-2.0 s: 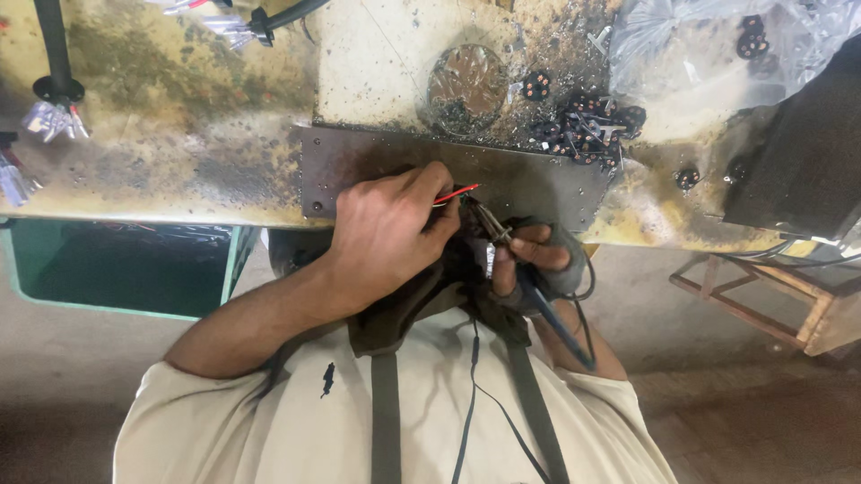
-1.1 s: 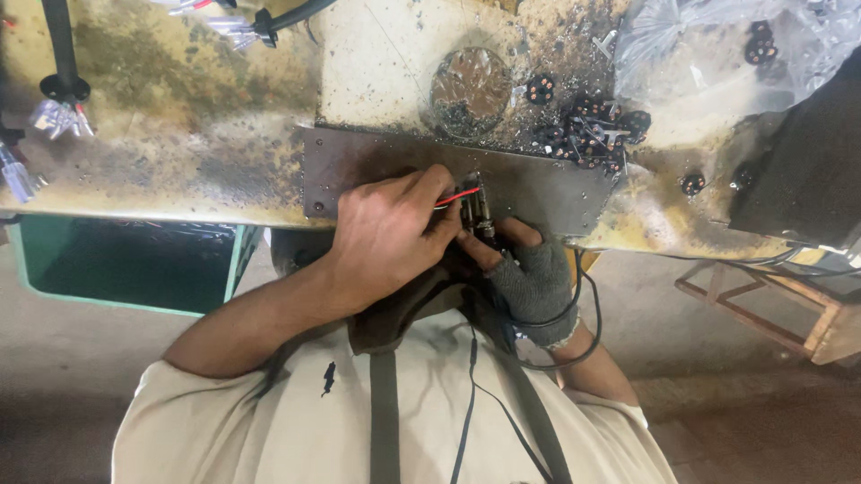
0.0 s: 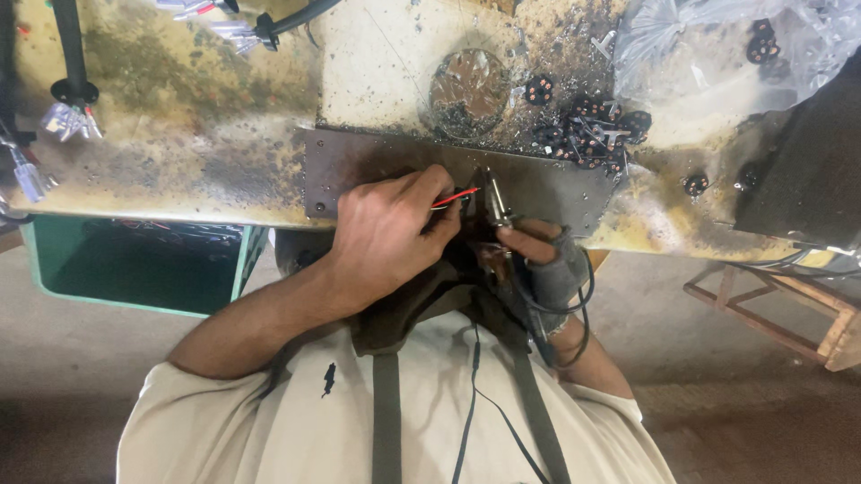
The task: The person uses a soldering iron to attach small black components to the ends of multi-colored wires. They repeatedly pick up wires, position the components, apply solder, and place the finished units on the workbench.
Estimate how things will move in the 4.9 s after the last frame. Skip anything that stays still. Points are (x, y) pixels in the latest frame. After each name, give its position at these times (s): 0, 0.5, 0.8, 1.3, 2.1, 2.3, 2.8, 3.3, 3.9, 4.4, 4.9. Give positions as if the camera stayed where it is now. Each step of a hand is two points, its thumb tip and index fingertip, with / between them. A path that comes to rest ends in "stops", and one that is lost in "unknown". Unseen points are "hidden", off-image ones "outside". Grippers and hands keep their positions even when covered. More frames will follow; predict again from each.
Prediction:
soldering iron with dark blue handle: (518, 266) (565, 230) (600, 225) (629, 248) (657, 247) (674, 248) (653, 250) (598, 244) (614, 242) (588, 288) (579, 277)
black cable with colored wire ends: (439, 204) (512, 157) (543, 146) (561, 203) (574, 210) (571, 143) (561, 194) (538, 191) (553, 198) (506, 203) (464, 195)
small round black connector: (464, 199) (464, 199) (464, 199) (600, 198) (583, 208) (621, 145) (615, 194) (572, 179) (561, 183) (532, 188) (489, 181)
left hand: (453, 207)/(438, 199) (529, 161)/(515, 151) (554, 171)/(539, 159) (583, 220)/(580, 188) (584, 192)/(576, 188) (581, 108)/(554, 127) (575, 176)/(551, 186) (539, 195)/(528, 201) (557, 203)/(551, 192) (524, 201)/(512, 197) (483, 195)/(464, 194)
right hand: (486, 249)/(506, 235) (536, 219)/(536, 200) (571, 231)/(572, 214) (563, 205)/(592, 202) (582, 206)/(606, 204) (588, 204)/(628, 198) (569, 217)/(622, 207) (532, 216)/(564, 199) (612, 179)/(551, 199) (555, 237)/(582, 239) (545, 234)/(569, 231)

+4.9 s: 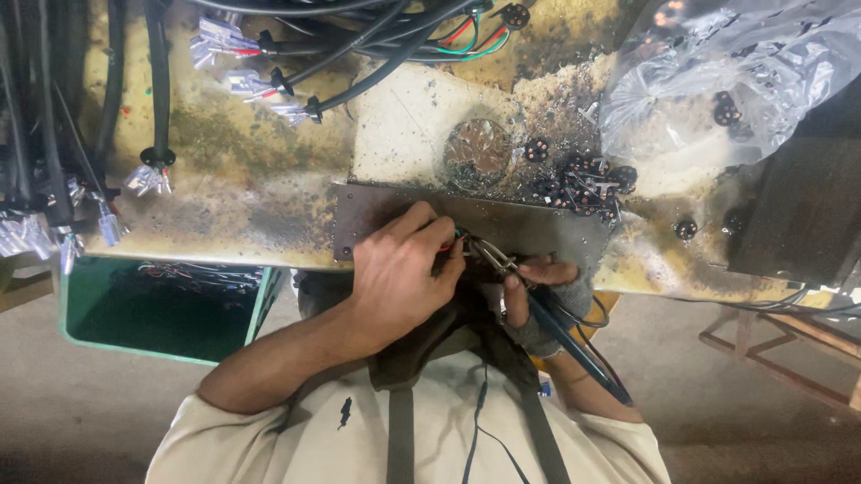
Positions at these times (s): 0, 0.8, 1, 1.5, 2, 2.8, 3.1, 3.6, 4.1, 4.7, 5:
soldering iron with dark blue handle: (542, 313) (527, 312) (523, 312) (537, 307) (532, 304) (534, 239) (519, 239) (464, 227) (504, 215) (479, 217) (485, 206)
black cable with colored wire ends: (444, 246) (447, 233) (444, 233) (444, 235) (438, 231) (431, 216) (435, 218) (419, 184) (425, 191) (419, 194) (422, 176)
small round black connector: (463, 235) (463, 224) (461, 223) (461, 225) (453, 220) (445, 207) (450, 211) (428, 177) (436, 185) (431, 184) (432, 167)
left hand: (458, 246)/(444, 245) (461, 232)/(445, 232) (459, 235)/(442, 234) (459, 230)/(442, 233) (453, 226)/(437, 227) (447, 212)/(429, 213) (447, 218)/(432, 216) (426, 184)/(413, 184) (434, 189)/(419, 189) (428, 198)/(416, 186) (430, 178)/(419, 168)
right hand: (514, 277)/(533, 275) (510, 276)/(526, 273) (504, 278)/(519, 274) (527, 269)/(535, 267) (506, 269)/(519, 264) (503, 203)/(533, 196) (523, 206)/(513, 197) (464, 215)/(454, 185) (506, 204)/(488, 173) (479, 186)/(472, 180) (482, 182)/(474, 172)

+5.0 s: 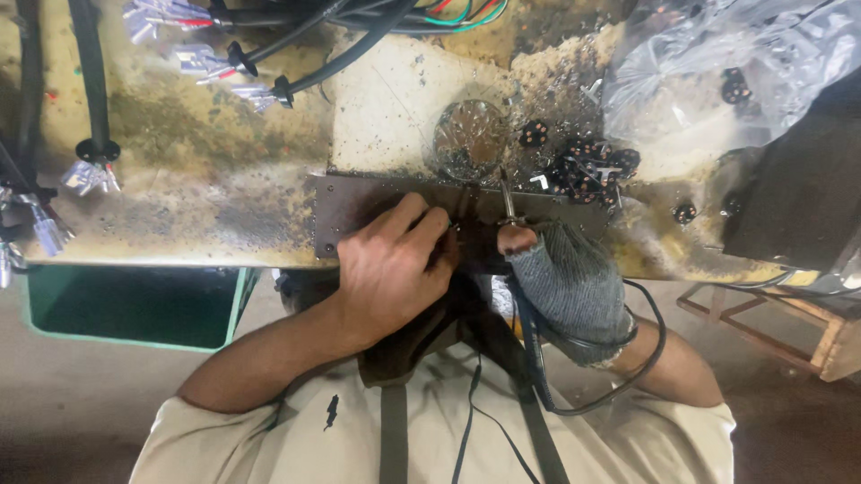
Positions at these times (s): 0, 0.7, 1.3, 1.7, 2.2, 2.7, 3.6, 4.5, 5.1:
soldering iron with dark blue handle: (518, 276) (579, 234) (545, 244) (564, 221) (530, 216) (649, 224) (567, 231) stops
black cable with colored wire ends: (441, 241) (454, 214) (460, 217) (466, 102) hidden hidden hidden hidden hidden
black cable with colored wire ends: (93, 73) (93, 73) (93, 73) (93, 73) outside (472, 238) (471, 212) (439, 211) (442, 188)
small round black connector: (453, 229) (467, 205) (479, 203) (553, 62) hidden hidden hidden hidden hidden
small round black connector: hidden (524, 200) (499, 207) (503, 188) (481, 178) stops
left hand: (451, 241)/(437, 232) (462, 216)/(447, 219) (474, 220)/(453, 214) (455, 110)/(456, 75) (96, 84)/(61, 91) (436, 268)/(446, 246) (510, 208)/(507, 212) (501, 201)/(494, 192) (491, 167)/(482, 162)
right hand: (514, 245)/(505, 234) (521, 212)/(583, 182) (498, 205)/(550, 201) (506, 191)/(558, 182) (480, 182)/(538, 174) (603, 173)/(659, 172) (519, 199)/(514, 192) (516, 207)/(563, 199) (514, 203)/(569, 194)

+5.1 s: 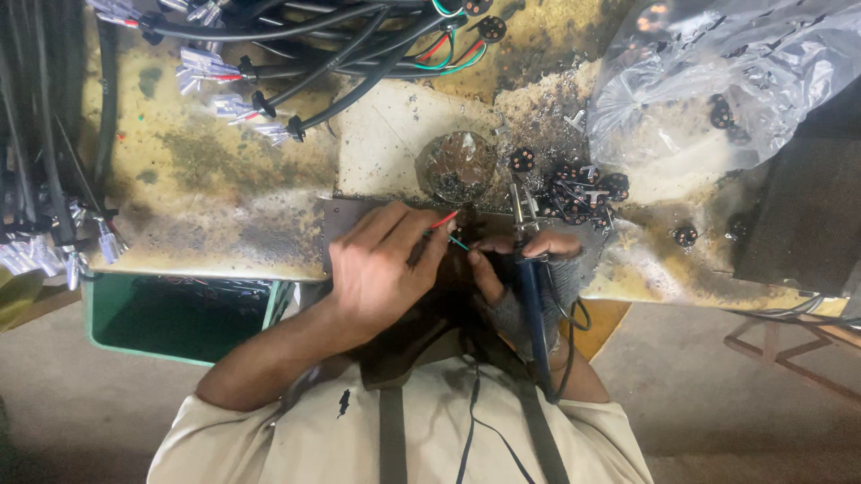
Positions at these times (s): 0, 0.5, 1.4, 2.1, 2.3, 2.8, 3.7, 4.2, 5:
soldering iron with dark blue handle: (530, 285) (528, 276) (510, 292) (536, 321) (509, 343) (514, 346) (514, 350) (519, 352) (535, 326)
black cable with colored wire ends: (433, 233) (441, 255) (418, 188) (434, 260) (434, 263) (430, 266) (429, 271) (429, 272) (431, 280)
small round black connector: (457, 230) (457, 230) (457, 248) (460, 261) stops
left hand: (441, 222)/(432, 218) (453, 251)/(451, 239) (426, 193)/(416, 187) (448, 265)/(439, 257) (449, 269)/(437, 256) (447, 272)/(432, 265) (449, 275)/(432, 266) (448, 274)/(433, 265) (452, 281)/(435, 268)
right hand: (478, 252)/(526, 245) (478, 242)/(517, 234) (464, 265)/(502, 255) (514, 292)/(536, 285) (494, 305)/(513, 308) (507, 303)/(518, 312) (503, 321)/(519, 322) (522, 304)/(535, 286) (502, 312)/(517, 296)

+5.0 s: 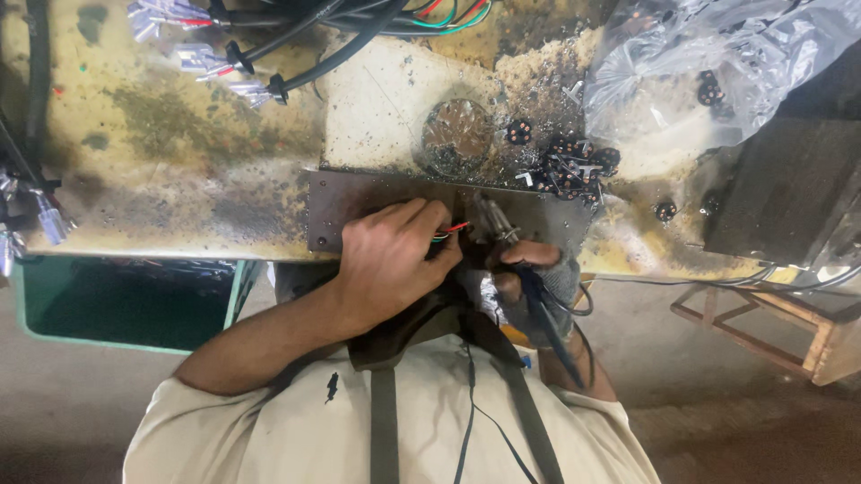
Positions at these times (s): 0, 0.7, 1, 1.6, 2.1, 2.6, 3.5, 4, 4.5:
soldering iron with dark blue handle: (531, 285) (503, 279) (521, 263) (529, 248) (524, 250) (537, 253) (532, 245) (528, 248) (496, 252)
black cable with colored wire ends: (440, 235) (437, 240) (445, 239) (448, 232) (447, 230) (454, 229) (459, 229) (437, 180) (428, 216)
small round black connector: (457, 227) (459, 223) (461, 226) (467, 219) (465, 218) (471, 218) (471, 215) (472, 177) (466, 212)
left hand: (453, 240)/(436, 227) (442, 250)/(443, 224) (442, 257)/(442, 232) (448, 248)/(453, 228) (451, 237)/(450, 229) (464, 244)/(460, 230) (459, 238)/(460, 227) (437, 148)/(418, 159) (443, 202)/(427, 210)
right hand: (499, 272)/(513, 256) (457, 258)/(481, 234) (460, 247)/(476, 237) (475, 238)/(523, 213) (468, 232)/(472, 229) (472, 231)/(493, 225) (472, 223)/(498, 216) (471, 221)/(504, 215) (452, 242)/(447, 228)

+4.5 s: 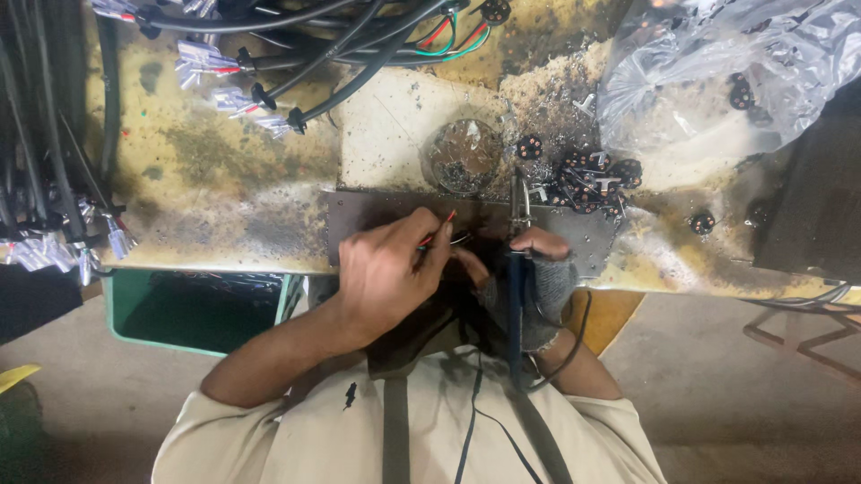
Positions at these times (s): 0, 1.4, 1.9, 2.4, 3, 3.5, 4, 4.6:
soldering iron with dark blue handle: (517, 273) (502, 287) (506, 290) (520, 308) (506, 338) (535, 332) (541, 331) (526, 334)
black cable with colored wire ends: (432, 241) (443, 279) (437, 260) (431, 259) (429, 264) (432, 263) (430, 265) (439, 256)
small round black connector: (475, 235) (456, 250) (455, 245) (448, 249) (446, 252) (448, 253) (448, 255) (455, 246)
left hand: (446, 227)/(431, 235) (451, 287)/(453, 287) (441, 263)/(430, 255) (442, 261)/(428, 256) (443, 260)/(425, 260) (447, 266)/(423, 261) (444, 263)/(423, 262) (454, 255)/(435, 253)
right hand: (471, 262)/(467, 249) (466, 283)/(500, 261) (465, 272)/(499, 262) (492, 277)/(516, 267) (480, 308)/(487, 312) (509, 301)/(525, 289) (507, 289)/(521, 285) (523, 282)/(533, 285)

